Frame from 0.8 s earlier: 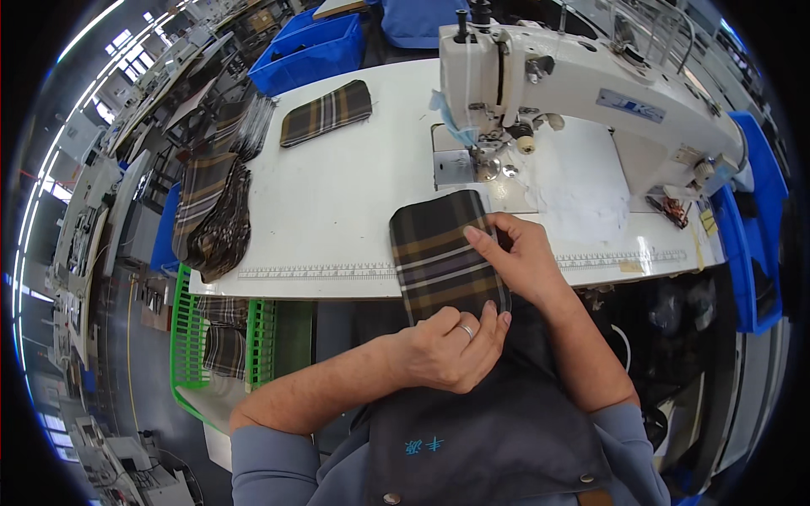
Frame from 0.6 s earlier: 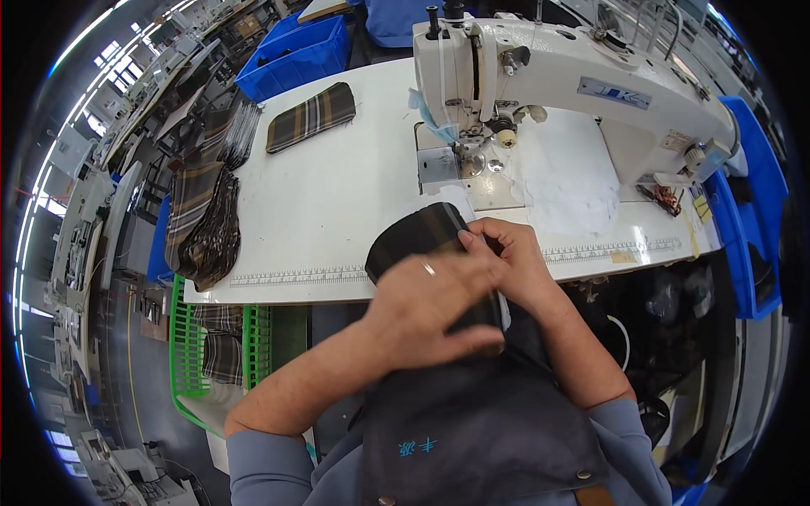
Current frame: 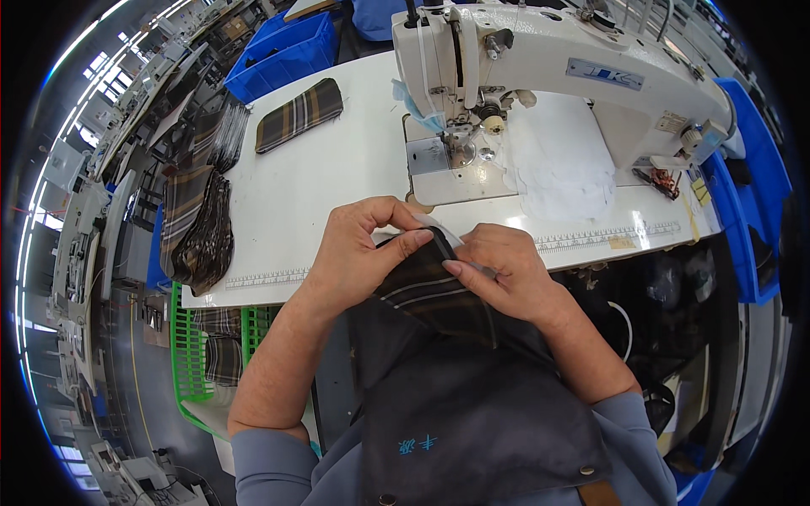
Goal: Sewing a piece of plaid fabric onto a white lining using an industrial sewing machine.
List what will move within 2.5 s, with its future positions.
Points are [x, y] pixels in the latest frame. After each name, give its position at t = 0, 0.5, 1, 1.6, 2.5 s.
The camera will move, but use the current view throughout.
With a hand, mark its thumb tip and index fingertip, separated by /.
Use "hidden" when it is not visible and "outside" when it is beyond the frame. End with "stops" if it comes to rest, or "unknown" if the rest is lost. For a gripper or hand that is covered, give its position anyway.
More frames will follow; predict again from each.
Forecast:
plaid fabric piece with white lining: [433, 288] [431, 282] [430, 283] [425, 276] [416, 224]
left hand: [426, 239]/[414, 237] [418, 239]/[407, 239] [415, 239]/[402, 235] [414, 213]/[414, 208] [442, 152]/[434, 138]
right hand: [450, 268]/[454, 260] [458, 261]/[467, 259] [454, 261]/[468, 264] [450, 245]/[450, 234] [473, 187]/[460, 179]

